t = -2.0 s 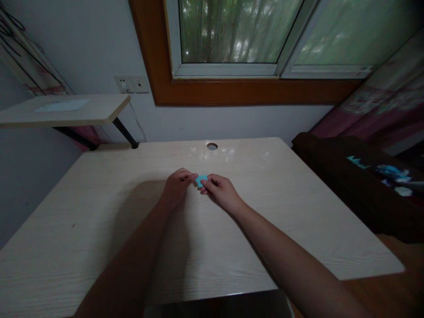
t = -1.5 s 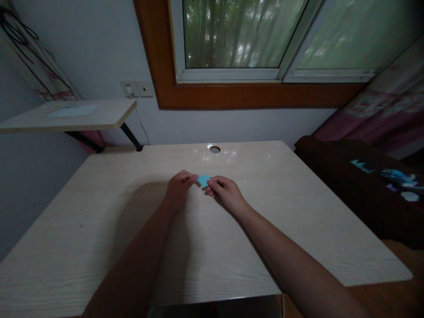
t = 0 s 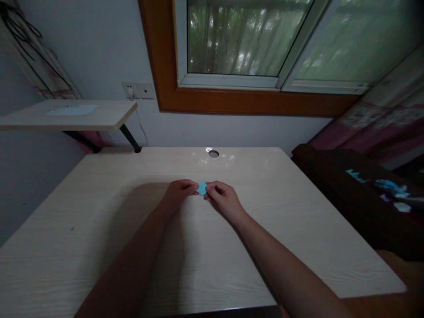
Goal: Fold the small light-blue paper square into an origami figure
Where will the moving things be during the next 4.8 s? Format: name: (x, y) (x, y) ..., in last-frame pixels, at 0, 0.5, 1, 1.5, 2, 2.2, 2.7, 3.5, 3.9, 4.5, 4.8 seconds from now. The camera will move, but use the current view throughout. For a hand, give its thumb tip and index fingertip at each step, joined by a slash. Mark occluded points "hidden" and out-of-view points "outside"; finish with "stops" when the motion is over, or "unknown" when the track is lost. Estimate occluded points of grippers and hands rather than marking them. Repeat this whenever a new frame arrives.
left hand: (198, 187)/(199, 190) (199, 186)/(199, 188) (201, 187)/(201, 188) (200, 186)/(201, 188) (196, 182)/(197, 185) (199, 185)/(199, 187) (199, 187)/(199, 190) (193, 181)/(196, 181) (198, 190)/(200, 187) (200, 192)/(197, 194) (201, 192)/(199, 191)
right hand: (207, 188)/(205, 192) (207, 189)/(208, 183) (207, 189)/(205, 188) (207, 189)/(207, 189) (210, 186)/(210, 186) (206, 190)/(206, 187) (207, 188)/(206, 190) (210, 186)/(209, 189) (210, 186)/(210, 189) (205, 192)/(205, 192) (205, 193)/(204, 194)

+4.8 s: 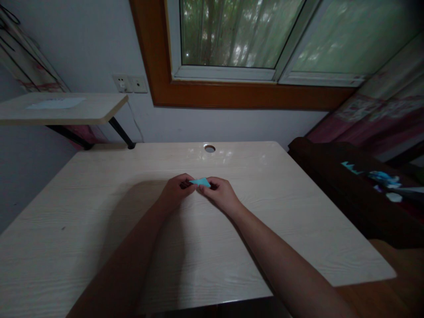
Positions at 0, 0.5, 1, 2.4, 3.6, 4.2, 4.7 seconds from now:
left hand: (196, 186)/(195, 186) (195, 183)/(193, 186) (194, 182)/(193, 184) (196, 182)/(196, 185) (196, 183)/(195, 171) (196, 182)/(194, 171) (197, 187)/(195, 184)
right hand: (201, 188)/(200, 189) (203, 185)/(201, 187) (206, 181)/(204, 180) (203, 187)/(199, 186) (201, 187)/(196, 185) (201, 185)/(199, 184) (203, 183)/(201, 181)

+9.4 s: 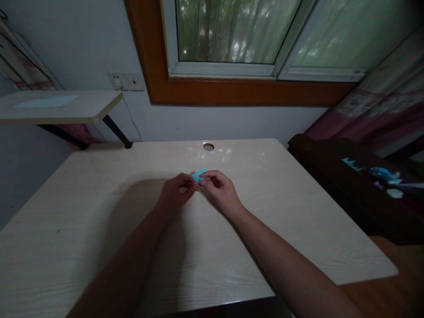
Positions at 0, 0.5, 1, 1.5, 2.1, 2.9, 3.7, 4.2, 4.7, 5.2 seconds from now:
right hand: (201, 183)/(202, 178) (202, 182)/(202, 181) (203, 181)/(203, 181) (202, 182)/(202, 182) (202, 182)/(203, 181) (203, 181)/(208, 178) (202, 183)/(207, 180) (201, 183)/(208, 177) (206, 179)/(212, 174) (202, 181)/(209, 171)

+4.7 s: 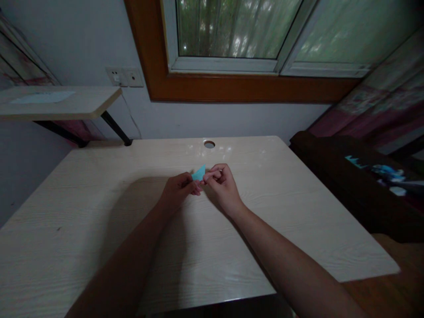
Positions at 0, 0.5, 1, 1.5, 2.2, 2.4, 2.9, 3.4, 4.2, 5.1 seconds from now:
right hand: (206, 176)/(213, 172) (203, 179)/(210, 169) (207, 175)/(214, 169) (206, 176)/(211, 171) (204, 180)/(210, 168) (206, 180)/(212, 167) (203, 180)/(208, 167) (203, 180)/(209, 166) (205, 177)/(211, 163) (211, 172)/(215, 162)

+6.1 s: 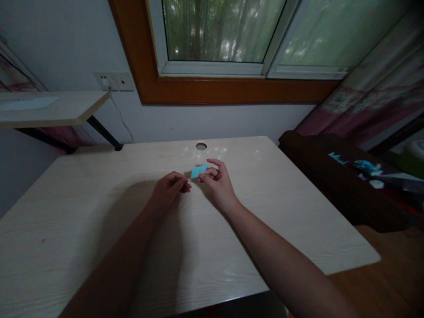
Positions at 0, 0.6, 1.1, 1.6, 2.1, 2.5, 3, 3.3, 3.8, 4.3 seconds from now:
small light-blue folded paper: (199, 171) (187, 184) (190, 183) (190, 182) stops
left hand: (186, 179)/(186, 182) (186, 179)/(185, 174) (185, 181)/(188, 173) (185, 185)/(187, 179) (186, 183)/(186, 178) (188, 185)/(187, 178) (188, 185)/(187, 179) (188, 184)/(187, 180) (189, 185)/(184, 180) (189, 184)/(183, 181)
right hand: (201, 175)/(209, 162) (192, 190)/(194, 173) (196, 180)/(201, 173) (196, 179)/(195, 178) (193, 184)/(191, 181) (194, 182)/(191, 181) (193, 181)/(192, 182) (193, 181)/(196, 181) stops

